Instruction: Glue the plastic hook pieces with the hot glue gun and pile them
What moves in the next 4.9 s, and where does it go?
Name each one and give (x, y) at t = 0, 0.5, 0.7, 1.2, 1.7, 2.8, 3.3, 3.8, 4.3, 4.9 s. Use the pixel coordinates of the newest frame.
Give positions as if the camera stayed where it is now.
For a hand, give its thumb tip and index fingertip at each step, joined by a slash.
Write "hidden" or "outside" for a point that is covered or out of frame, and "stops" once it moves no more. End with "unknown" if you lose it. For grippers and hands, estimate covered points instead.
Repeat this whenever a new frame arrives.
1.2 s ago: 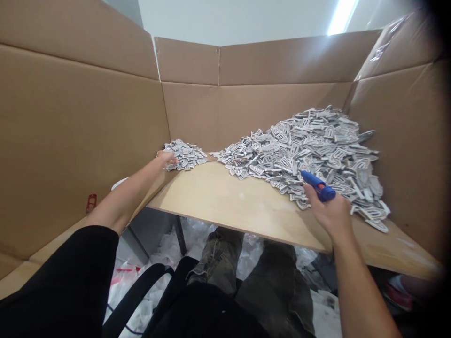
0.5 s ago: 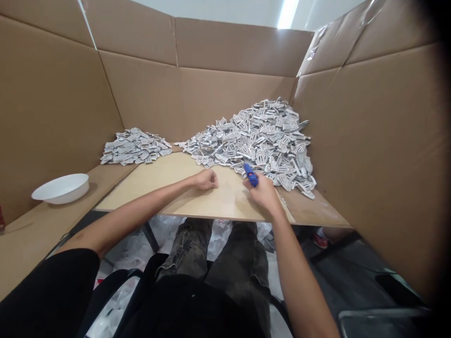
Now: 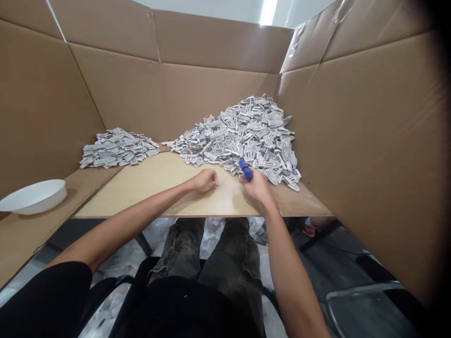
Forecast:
blue hot glue gun: (246, 170) (256, 166) (262, 169) (265, 164) (255, 163) (245, 167) stops
left hand: (221, 185)/(217, 184) (236, 172)/(236, 169) (234, 174)/(236, 168) (228, 174)/(225, 170) (233, 170)/(230, 162) (237, 176)/(233, 168) (236, 174)/(232, 167) (236, 172)/(232, 168) (236, 172)/(230, 170) (227, 172)/(226, 163)
right hand: (241, 179)/(243, 177) (244, 174)/(248, 174) (252, 173)/(253, 171) (251, 168)/(254, 168) (243, 163)/(246, 167) (237, 171)/(242, 177) (237, 171)/(242, 176) (235, 172)/(240, 177) (234, 168)/(241, 174) (236, 167)/(239, 181)

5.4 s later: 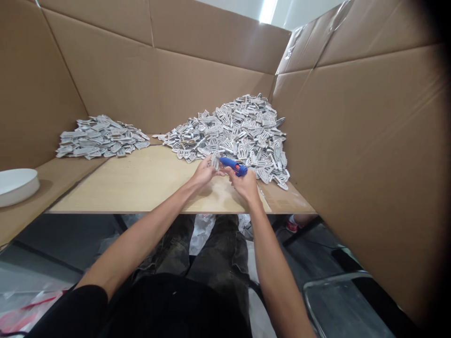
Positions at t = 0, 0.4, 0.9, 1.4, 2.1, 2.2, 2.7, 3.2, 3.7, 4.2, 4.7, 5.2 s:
blue hot glue gun: (233, 165) (232, 166) (225, 167) (240, 163) (238, 166) (238, 167) (240, 166) (239, 166) (239, 166) (239, 160) (256, 161) (255, 162)
white plastic hook piece: (215, 162) (214, 161) (213, 163) (213, 161) (216, 162) (216, 162) (218, 163) (217, 164) (217, 164) (214, 164) (148, 161) (112, 148)
left hand: (219, 170)/(221, 155) (219, 168)/(220, 156) (220, 167)/(219, 157) (219, 163)/(214, 163) (220, 164)/(217, 169) (220, 165)/(217, 169) (221, 164)/(217, 168) (221, 165)/(217, 169) (222, 165)/(217, 169) (219, 164)/(214, 167) (155, 154)/(147, 151) (124, 145)/(123, 145)
right hand: (225, 166)/(230, 177) (223, 167)/(228, 177) (215, 169)/(222, 174) (234, 164)/(235, 176) (233, 168)/(234, 178) (233, 168)/(234, 178) (234, 167)/(235, 177) (231, 168)/(235, 177) (230, 169)/(235, 179) (229, 164)/(236, 171) (244, 158)/(248, 170) (245, 162)/(248, 173)

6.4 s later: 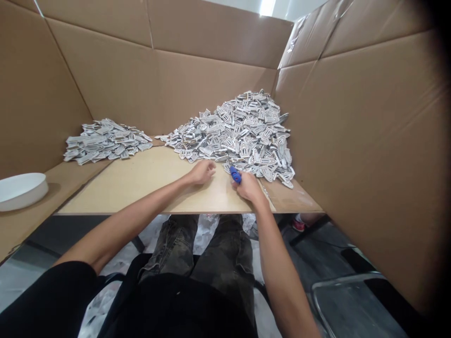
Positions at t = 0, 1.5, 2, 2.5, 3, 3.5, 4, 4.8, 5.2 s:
blue hot glue gun: (235, 175) (244, 165) (244, 165) (246, 161) (237, 163) (235, 165) stops
white plastic hook piece: hidden (220, 165) (216, 166) (221, 168) (224, 171) (218, 165) (216, 163) (208, 155) (210, 157)
left hand: (214, 171)/(215, 169) (228, 170)/(221, 167) (227, 172)/(220, 168) (230, 176)/(225, 168) (230, 179)/(230, 174) (222, 165)/(218, 166) (219, 160)/(217, 162) (215, 155)/(210, 160) (217, 155)/(211, 160)
right hand: (236, 184)/(234, 182) (234, 175)/(236, 173) (236, 173)/(238, 171) (236, 167)/(239, 168) (232, 169)/(235, 170) (226, 167)/(234, 172) (226, 168)/(233, 177) stops

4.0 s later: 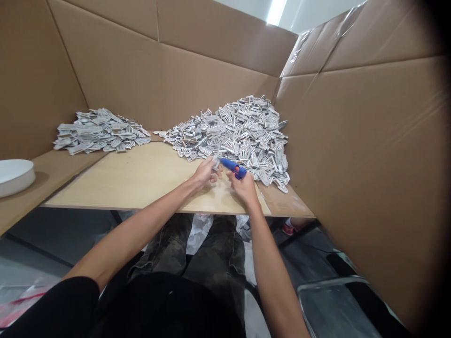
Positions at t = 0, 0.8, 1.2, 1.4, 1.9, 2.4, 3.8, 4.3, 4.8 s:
blue hot glue gun: (233, 167) (231, 167) (232, 167) (234, 166) (235, 166) (232, 167) (228, 163) (248, 164) (238, 168)
white plastic hook piece: (216, 163) (209, 155) (211, 158) (212, 158) (214, 161) (216, 160) hidden (218, 163) (219, 167)
right hand: (226, 169)/(232, 179) (224, 170)/(231, 180) (225, 170)/(230, 179) (226, 169)/(231, 179) (227, 169)/(232, 180) (223, 169)/(231, 178) (222, 166)/(226, 169) (239, 165)/(242, 176) (232, 170)/(236, 180)

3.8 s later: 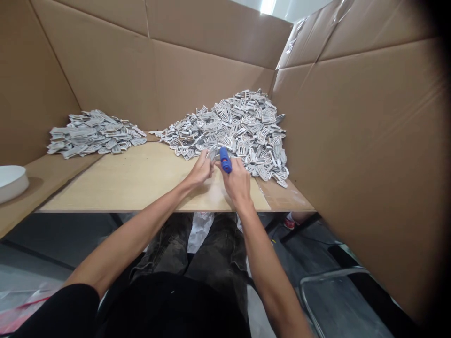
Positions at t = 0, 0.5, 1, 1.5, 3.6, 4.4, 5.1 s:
blue hot glue gun: (225, 160) (245, 159) (236, 164) (236, 163) (248, 160) (272, 157) (256, 164)
white plastic hook piece: hidden (215, 160) (216, 164) (216, 164) (116, 142) hidden hidden
right hand: (219, 162)/(224, 165) (236, 161)/(240, 172) (229, 166)/(234, 177) (228, 166)/(235, 178) (239, 162)/(245, 172) (264, 153)/(261, 164) (247, 170)/(252, 170)

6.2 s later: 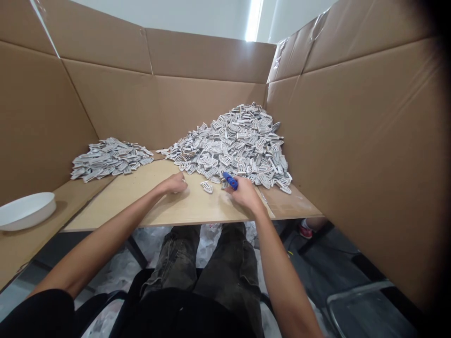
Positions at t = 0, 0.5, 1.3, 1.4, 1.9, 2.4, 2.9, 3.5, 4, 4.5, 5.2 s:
blue hot glue gun: (230, 180) (230, 180) (237, 171) (242, 169) (236, 170) (239, 170) (232, 171) (230, 173) (230, 174) (237, 171) (235, 175)
white plastic hook piece: (206, 187) (206, 187) (211, 188) (212, 184) (217, 177) (214, 177) (213, 176) (214, 177) (214, 177) (212, 176) (209, 184)
left hand: (184, 186)/(184, 182) (187, 190)/(182, 187) (223, 178)/(223, 180) (216, 177)/(221, 176) (223, 180)/(217, 174) (224, 178)/(222, 175) (225, 178)/(220, 174) (222, 182)/(220, 175) (226, 177)/(222, 176) (221, 176)/(211, 173) (218, 174)/(215, 175)
right hand: (227, 189)/(230, 188) (227, 188)/(230, 188) (226, 178)/(230, 179) (230, 175)/(233, 174) (226, 173)/(227, 176) (227, 171)/(229, 172) (223, 174)/(226, 175) (220, 178)/(223, 176) (221, 177)/(224, 177) (227, 173)/(230, 174) (226, 176)/(232, 186)

